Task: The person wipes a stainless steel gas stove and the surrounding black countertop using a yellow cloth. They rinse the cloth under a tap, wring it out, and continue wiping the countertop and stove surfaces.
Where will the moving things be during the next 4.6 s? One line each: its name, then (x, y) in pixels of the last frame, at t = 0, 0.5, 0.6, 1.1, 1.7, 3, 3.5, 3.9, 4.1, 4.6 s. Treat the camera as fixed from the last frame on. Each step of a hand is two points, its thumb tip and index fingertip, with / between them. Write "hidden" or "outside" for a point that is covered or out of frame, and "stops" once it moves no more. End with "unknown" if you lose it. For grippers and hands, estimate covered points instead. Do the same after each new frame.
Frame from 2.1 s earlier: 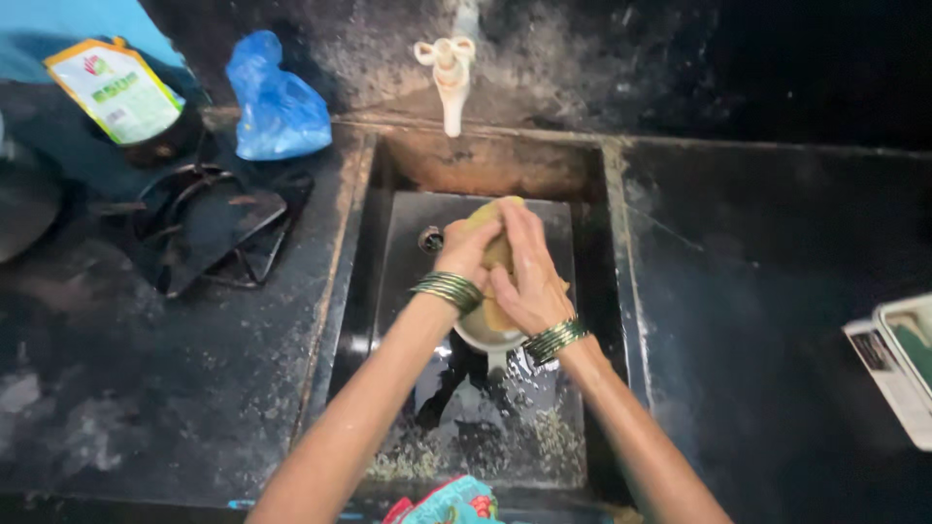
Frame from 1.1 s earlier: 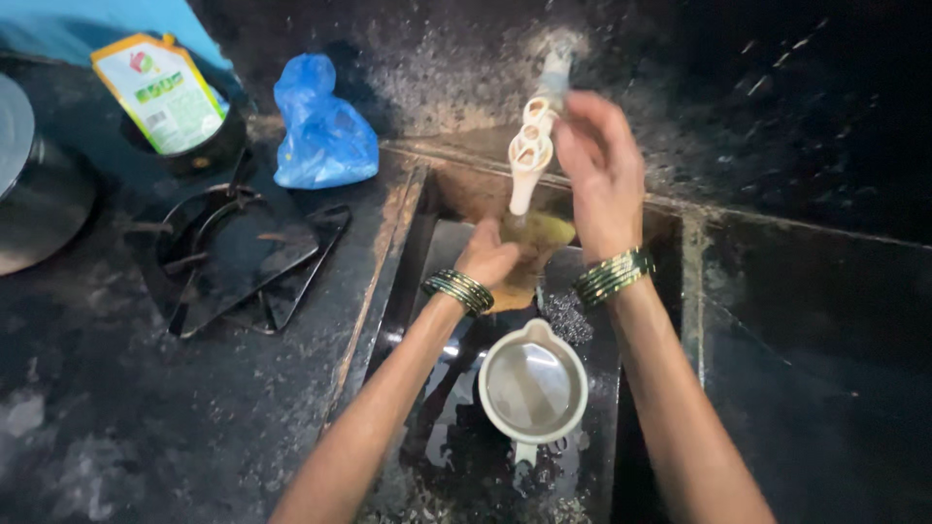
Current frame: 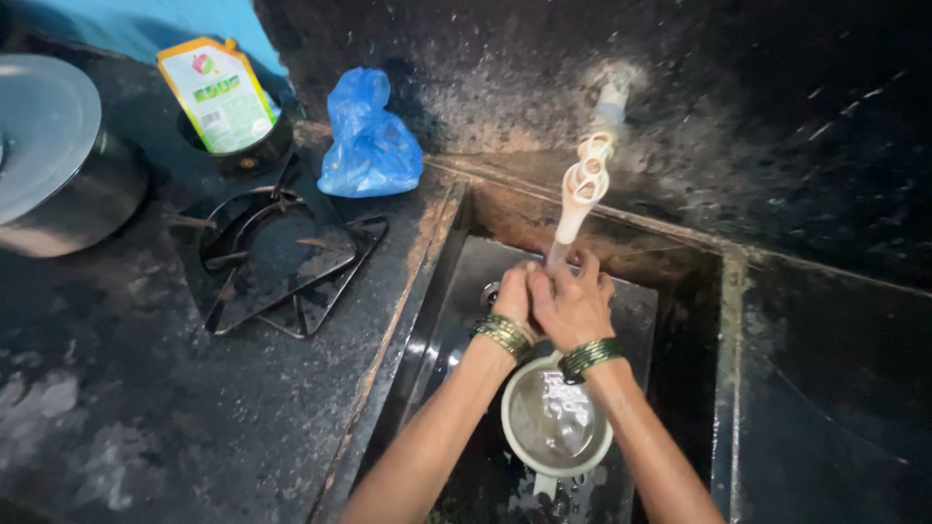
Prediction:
yellow cloth: (542, 298) (546, 300) (547, 300) (550, 301) (542, 305) hidden (543, 309) (539, 304) (535, 331) (541, 305)
left hand: (533, 262)/(546, 269) (527, 252)/(545, 267) (529, 253)/(545, 271) (533, 263)/(560, 274) (500, 280)/(522, 294) (531, 281)/(558, 286) (526, 271)/(546, 282) (505, 266)/(535, 283) (515, 266)/(543, 281) (501, 271)/(531, 278)
right hand: (533, 273)/(545, 254) (538, 270)/(554, 268) (537, 269)/(554, 272) (545, 271)/(560, 263) (561, 281)/(556, 265) (545, 274)/(545, 280) (549, 284)/(550, 274) (549, 274)/(551, 262) (515, 292)/(519, 290) (524, 292)/(527, 282)

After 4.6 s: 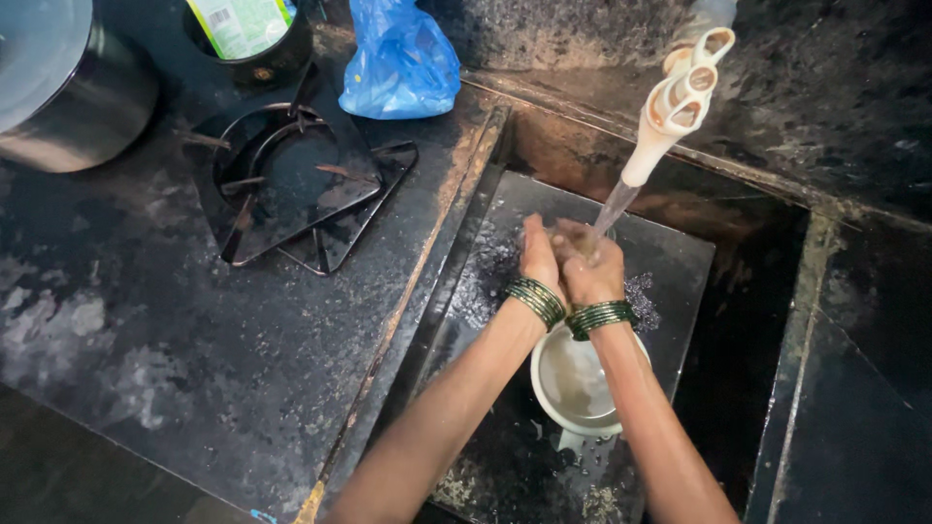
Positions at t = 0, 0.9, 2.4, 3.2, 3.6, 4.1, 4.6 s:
yellow cloth: (575, 255) (567, 261) (589, 271) (588, 272) (583, 288) (617, 290) (600, 275)
left hand: (532, 216)/(565, 225) (555, 204)/(585, 222) (568, 226)/(600, 237) (557, 243)/(595, 252) (555, 242)/(591, 254) (618, 244)/(643, 250) (570, 230)/(604, 246)
right hand: (559, 241)/(562, 229) (560, 261)/(571, 224) (569, 257)/(594, 237) (586, 243)/(576, 256) (587, 242)/(581, 260) (583, 310)/(600, 267) (596, 262)/(590, 242)

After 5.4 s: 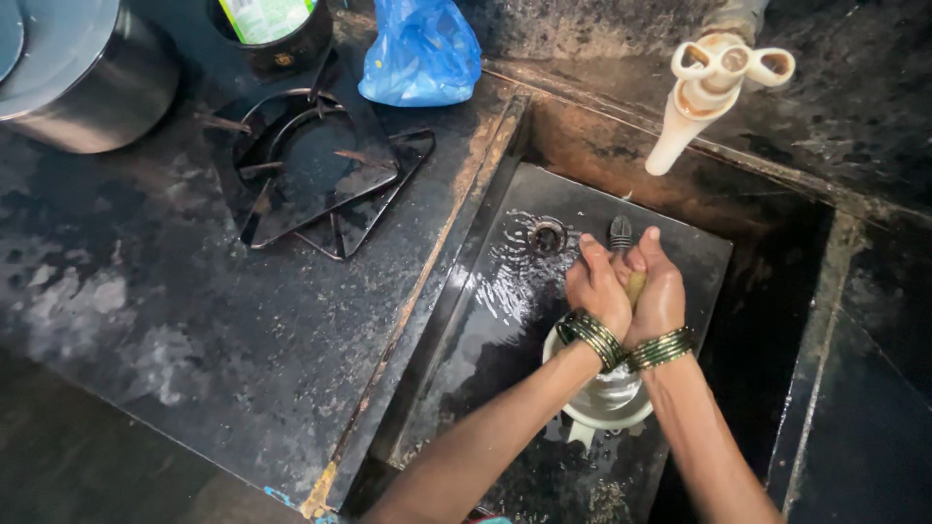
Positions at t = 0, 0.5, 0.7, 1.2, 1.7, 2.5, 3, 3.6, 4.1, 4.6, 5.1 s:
yellow cloth: (633, 287) (656, 305) (663, 301) (654, 276) (690, 311) (760, 379) (931, 463) outside outside outside outside
left hand: (587, 236)/(621, 269) (651, 262)/(674, 270) (654, 278)/(677, 283) (615, 231)/(644, 263) (608, 226)/(635, 263) (776, 361)/(768, 329) (908, 354)/(894, 350) outside outside outside outside
right hand: (653, 226)/(635, 265) (631, 342)/(690, 279) (646, 322)/(660, 301) (639, 262)/(633, 257) (655, 237)/(634, 271) (768, 413)/(810, 318) outside outside outside outside outside

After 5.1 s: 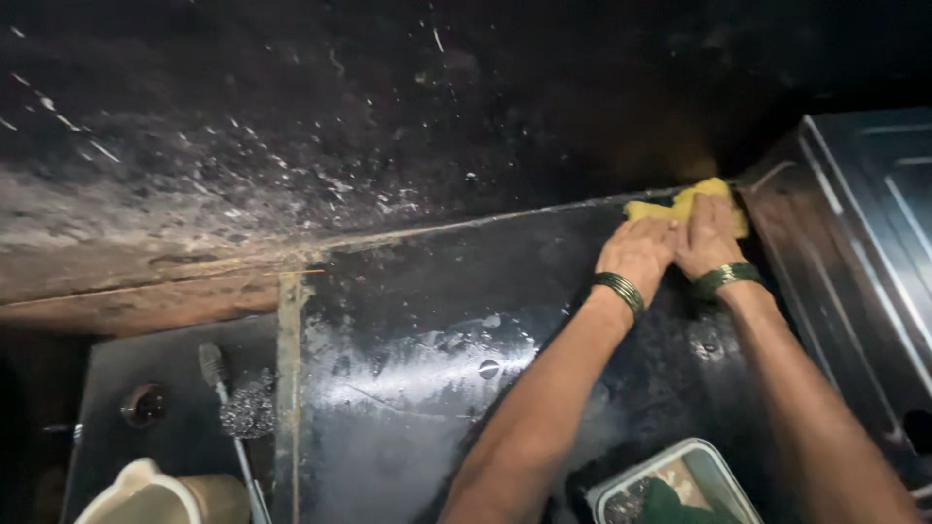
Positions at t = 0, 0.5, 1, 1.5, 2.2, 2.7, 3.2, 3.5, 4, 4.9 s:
yellow cloth: (687, 213) (567, 222) (406, 275) (350, 368) (336, 245) (355, 334) (386, 520) (414, 490) (461, 442) outside
left hand: (664, 251)/(675, 231) (541, 268)/(549, 259) (397, 361)/(394, 337) (329, 473)/(326, 458) (309, 306)/(308, 296) (318, 404)/(322, 395) outside outside (421, 474)/(425, 427) outside
right hand: (678, 225)/(699, 196) (557, 241)/(564, 207) (398, 313)/(389, 278) (353, 414)/(330, 375) (335, 277)/(317, 240) (338, 376)/(349, 340) outside outside (455, 482)/(443, 451) outside

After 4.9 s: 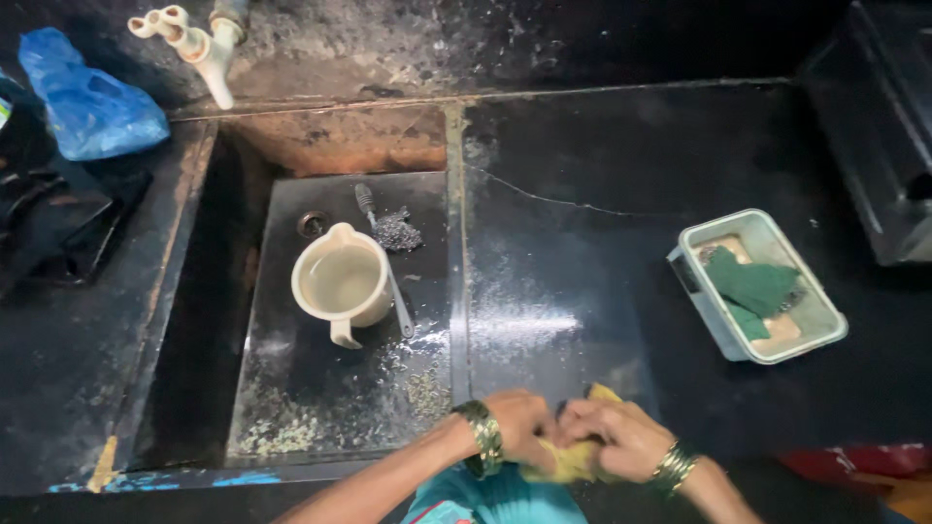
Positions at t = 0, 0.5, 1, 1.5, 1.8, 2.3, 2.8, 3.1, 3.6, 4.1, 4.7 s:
yellow cloth: (577, 448) (637, 380) (637, 380) (637, 380) (637, 380) (629, 390) (709, 263) (750, 197) (748, 138) (666, 218) (586, 359)
white plastic tub with green scouring pads: (757, 287) (757, 287) (748, 224) (586, 148) (525, 133) (514, 112) stops
left hand: (543, 469)/(542, 450) (660, 343)/(648, 311) (671, 186)/(661, 179) (525, 155)/(517, 150) (472, 151)/(464, 147) (562, 240)/(563, 224) (710, 312)/(748, 261) (753, 220)/(773, 185) (742, 121)/(748, 102) (649, 208)/(659, 174) (555, 365)/(577, 328)
right hand: (601, 453)/(566, 445) (772, 340)/(772, 308) (824, 258)/(842, 243) (648, 136)/(656, 112) (580, 120)/(583, 97) (642, 391)/(621, 370) (733, 298)/(732, 257) (723, 223)/(773, 187) (744, 98)/(748, 108) (663, 205)/(652, 179) (580, 382)/(568, 343)

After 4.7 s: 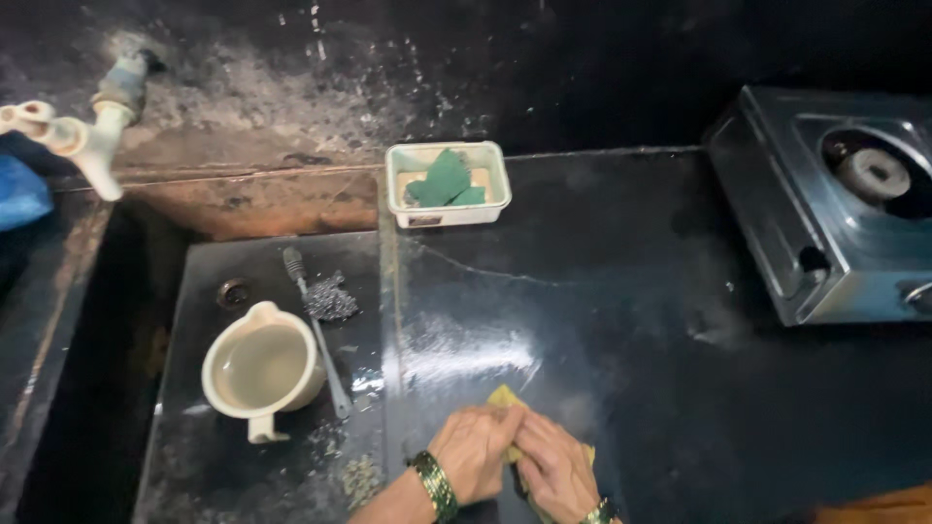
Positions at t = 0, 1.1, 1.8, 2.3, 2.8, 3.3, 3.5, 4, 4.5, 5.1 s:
yellow cloth: (532, 434) (534, 317) (441, 500) (644, 464) (692, 407) outside (544, 515) (626, 454) (660, 446) (701, 437)
left hand: (497, 453)/(517, 412) (513, 301)/(529, 273) (411, 523)/(410, 477) (600, 454)/(608, 410) (677, 396)/(699, 378) outside/(523, 500) (541, 466)/(537, 441) (651, 391)/(665, 362) (526, 440)/(547, 400) (707, 412)/(718, 372)
right hand: (526, 463)/(511, 422) (513, 312)/(515, 281) (428, 517)/(411, 499) (637, 459)/(627, 423) (685, 408)/(684, 381) outside/(499, 511) (555, 487)/(532, 443) (639, 421)/(655, 375) (536, 467)/(538, 422) (716, 434)/(711, 391)

